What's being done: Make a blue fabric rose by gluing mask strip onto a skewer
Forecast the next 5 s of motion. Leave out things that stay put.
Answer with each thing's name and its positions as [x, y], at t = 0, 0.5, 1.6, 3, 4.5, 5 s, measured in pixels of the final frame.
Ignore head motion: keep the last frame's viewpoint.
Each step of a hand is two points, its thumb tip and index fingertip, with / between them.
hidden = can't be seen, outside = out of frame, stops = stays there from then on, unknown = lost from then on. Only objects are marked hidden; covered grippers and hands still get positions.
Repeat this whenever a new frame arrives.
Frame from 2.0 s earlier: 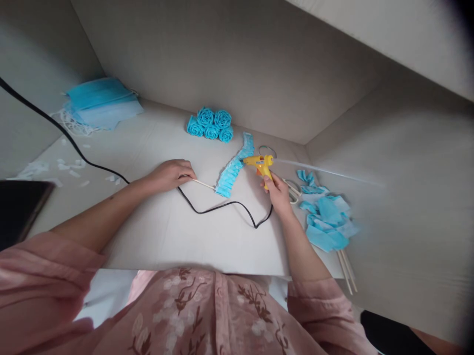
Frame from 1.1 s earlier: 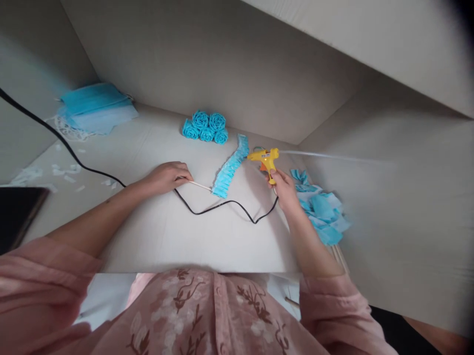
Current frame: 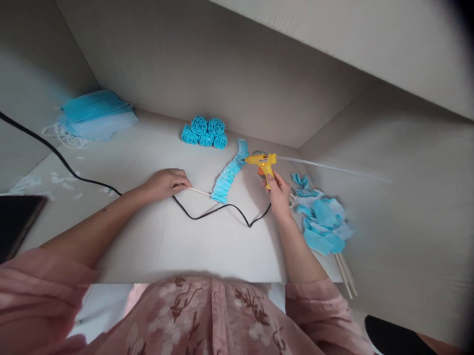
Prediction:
yellow hot glue gun: [264, 161] [265, 160] hidden [261, 160] [273, 159] [292, 219]

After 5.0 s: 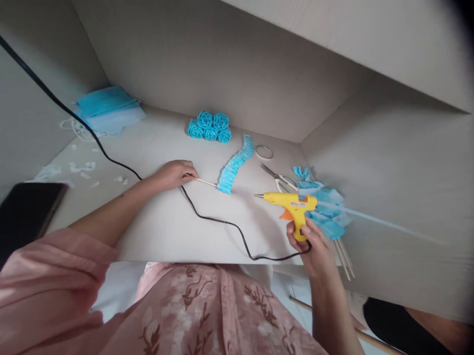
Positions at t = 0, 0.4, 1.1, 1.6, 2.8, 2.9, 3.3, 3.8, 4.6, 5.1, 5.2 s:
yellow hot glue gun: [295, 205] [266, 178] [250, 175] [248, 175] [246, 179] [246, 179] [246, 178] [251, 178] [254, 176] [275, 162] [275, 161]
wooden skewer: [205, 181] [206, 180] [204, 179] [205, 179] [204, 179] [204, 179] [204, 179] [205, 178] [205, 173] [200, 151] [198, 145]
pleated blue mask strip: [236, 163] [236, 163] [236, 163] [236, 163] [236, 163] [236, 163] [236, 163] [236, 163] [238, 160] [234, 155] [232, 150]
left hand: [194, 177]/[197, 180] [194, 174]/[198, 178] [196, 172]/[196, 177] [196, 173]/[196, 178] [196, 172]/[195, 178] [196, 172]/[196, 177] [196, 172]/[196, 177] [196, 172]/[196, 177] [195, 167]/[196, 171] [188, 154]/[191, 157] [187, 150]/[190, 152]
right hand: [300, 223]/[293, 220] [274, 193]/[267, 191] [257, 183]/[254, 184] [255, 184]/[251, 182] [249, 188]/[247, 187] [249, 189]/[246, 188] [248, 188]/[246, 190] [252, 188]/[249, 188] [254, 186]/[251, 185] [273, 172]/[270, 177] [276, 171]/[271, 175]

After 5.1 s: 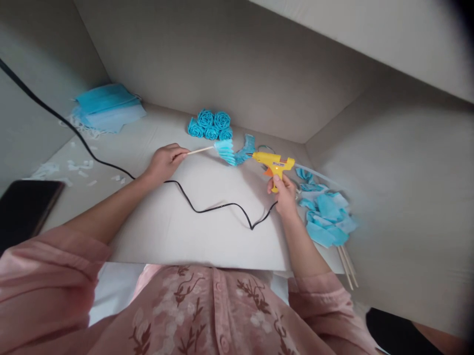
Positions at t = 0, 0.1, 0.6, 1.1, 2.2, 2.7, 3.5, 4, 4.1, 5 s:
yellow hot glue gun: [276, 164] [276, 162] [287, 159] [299, 163] [313, 156] [306, 155] [304, 156] [305, 156] [304, 156] [286, 160]
wooden skewer: [199, 151] [197, 144] [229, 105] [246, 62] [270, 37] [222, 166] [247, 80] [246, 122] [231, 145] [196, 163]
pleated blue mask strip: [234, 156] [231, 150] [259, 121] [277, 91] [298, 77] [253, 190] [258, 117] [268, 117] [256, 147] [238, 161]
left hand: [187, 154]/[190, 156] [185, 150]/[189, 152] [213, 120]/[212, 119] [223, 91]/[222, 84] [232, 69]/[243, 66] [205, 163]/[207, 166] [232, 94]/[235, 91] [232, 133]/[233, 130] [219, 151]/[221, 150] [185, 160]/[184, 162]
right hand: [274, 174]/[270, 179] [276, 173]/[272, 177] [286, 169]/[280, 176] [303, 176]/[285, 181] [314, 170]/[297, 180] [305, 169]/[292, 177] [299, 168]/[291, 174] [301, 168]/[292, 174] [300, 169]/[291, 174] [283, 172]/[278, 176]

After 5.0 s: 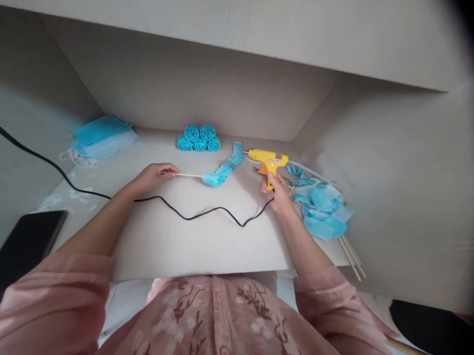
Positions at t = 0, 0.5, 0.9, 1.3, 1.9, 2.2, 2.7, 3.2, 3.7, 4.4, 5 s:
yellow hot glue gun: [270, 161] [269, 161] [260, 167] [254, 174] [261, 172] [250, 180] [242, 188] stops
wooden skewer: [189, 176] [186, 163] [188, 185] [189, 190] stops
left hand: [177, 174]/[177, 176] [172, 169]/[175, 172] [178, 180]/[177, 183] [181, 187]/[182, 186] [182, 182]/[183, 186] [183, 186]/[183, 188] stops
right hand: [268, 172]/[266, 177] [267, 173]/[265, 179] [259, 179]/[258, 180] [254, 184]/[256, 188] [255, 182]/[253, 180] [247, 189]/[244, 186] [240, 196]/[239, 198] stops

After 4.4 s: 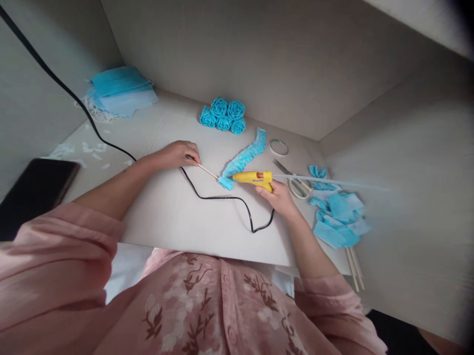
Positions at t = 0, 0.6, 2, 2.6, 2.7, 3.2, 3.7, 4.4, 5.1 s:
yellow hot glue gun: [258, 179] [260, 179] [278, 171] [270, 172] [269, 172] [267, 165] [258, 176] stops
right hand: [255, 188]/[256, 188] [258, 188]/[258, 188] [277, 178]/[268, 183] [267, 179]/[263, 182] [265, 181]/[261, 181] [264, 176]/[259, 175] [256, 183]/[251, 180] [255, 186]/[254, 185] [256, 185]/[253, 184]

